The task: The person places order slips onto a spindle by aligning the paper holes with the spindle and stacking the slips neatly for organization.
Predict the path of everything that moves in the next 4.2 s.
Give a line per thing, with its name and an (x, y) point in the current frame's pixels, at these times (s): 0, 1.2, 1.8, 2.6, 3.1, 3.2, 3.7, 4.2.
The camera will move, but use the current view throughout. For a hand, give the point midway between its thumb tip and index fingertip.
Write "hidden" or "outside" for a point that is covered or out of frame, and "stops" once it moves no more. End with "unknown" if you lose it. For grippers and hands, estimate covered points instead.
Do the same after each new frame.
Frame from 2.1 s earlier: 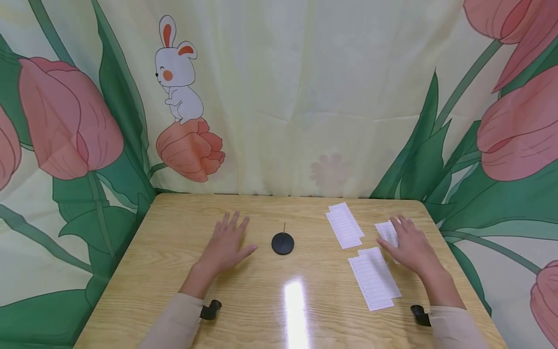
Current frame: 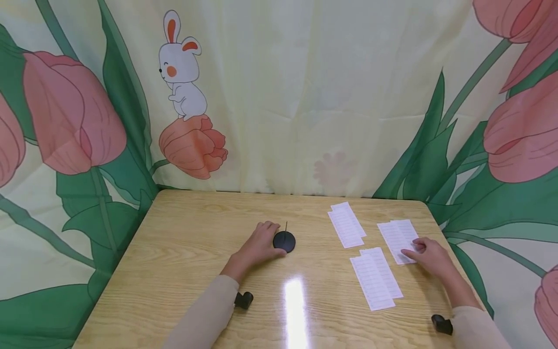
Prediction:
white printed order slip: (408, 238) (408, 237) (403, 238) (401, 238) (400, 239) (400, 239) (397, 237) (395, 230)

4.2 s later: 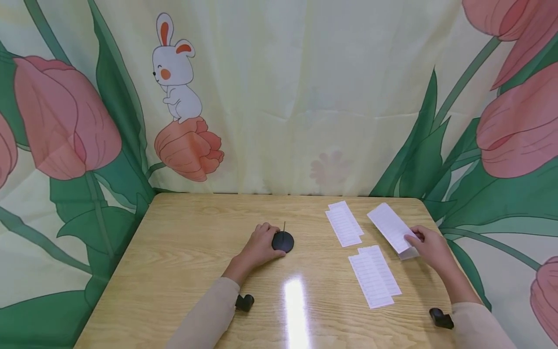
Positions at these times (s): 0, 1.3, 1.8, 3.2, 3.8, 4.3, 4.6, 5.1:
white printed order slip: (391, 228) (361, 215) (348, 211) (317, 209) (313, 213) (310, 218) stops
left hand: (286, 243) (285, 222) (291, 209) (297, 198) (293, 203) (291, 210) stops
right hand: (412, 236) (382, 221) (369, 216) (338, 212) (332, 218) (330, 223) stops

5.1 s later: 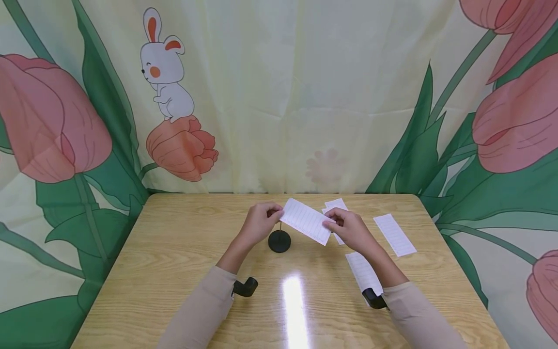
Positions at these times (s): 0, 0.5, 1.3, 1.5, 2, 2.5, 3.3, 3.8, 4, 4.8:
white printed order slip: (307, 221) (307, 222) (308, 221) (307, 221) (307, 222) (307, 223) (307, 225) (304, 230) (303, 233) (301, 242)
left hand: (286, 213) (287, 215) (287, 213) (287, 213) (286, 215) (287, 215) (286, 217) (286, 221) (285, 223) (284, 231)
right hand: (326, 224) (327, 224) (328, 222) (327, 222) (326, 223) (326, 225) (325, 229) (324, 236) (322, 239) (320, 247)

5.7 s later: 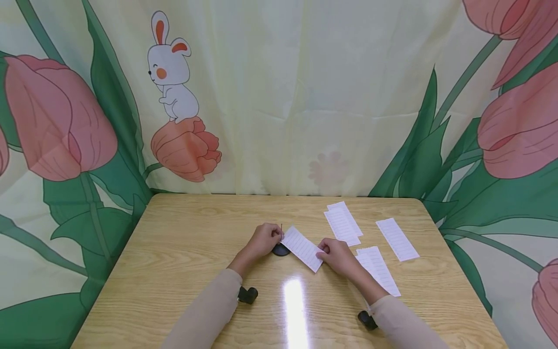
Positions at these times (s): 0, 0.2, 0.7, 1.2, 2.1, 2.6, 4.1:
right hand: (321, 255) (321, 255) (324, 255) (341, 249) (384, 234) (401, 238) (413, 251)

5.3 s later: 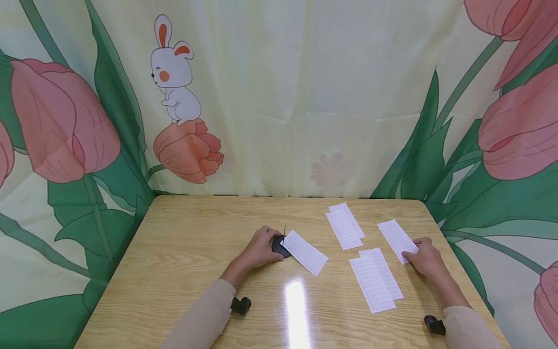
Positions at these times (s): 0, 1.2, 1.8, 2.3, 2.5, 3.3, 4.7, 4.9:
white printed order slip: (398, 240) (401, 233) (398, 228) (390, 221) (386, 219) (358, 211) (319, 212) (317, 213)
left hand: (285, 247) (285, 248) (286, 245) (280, 236) (279, 229) (282, 204) (296, 203) (295, 205)
right hand: (416, 250) (420, 242) (418, 235) (409, 229) (406, 226) (379, 216) (340, 215) (338, 216)

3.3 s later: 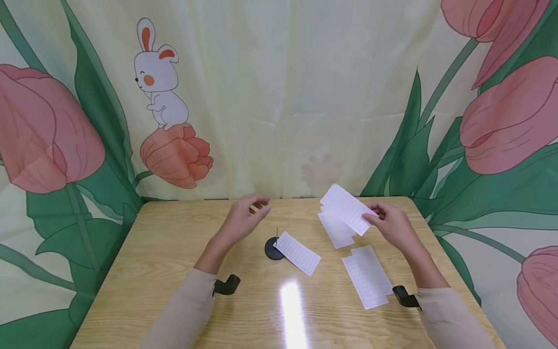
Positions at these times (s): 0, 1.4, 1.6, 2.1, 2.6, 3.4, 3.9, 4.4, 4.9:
white printed order slip: (349, 209) (310, 212) (309, 213) (308, 221) (304, 227) (303, 229) (303, 231) (302, 232) (301, 236)
left hand: (274, 205) (287, 205) (286, 206) (285, 213) (281, 220) (280, 225) stops
right hand: (369, 214) (331, 215) (329, 216) (326, 223) (321, 229) (321, 230) (320, 232) (320, 234) (320, 238)

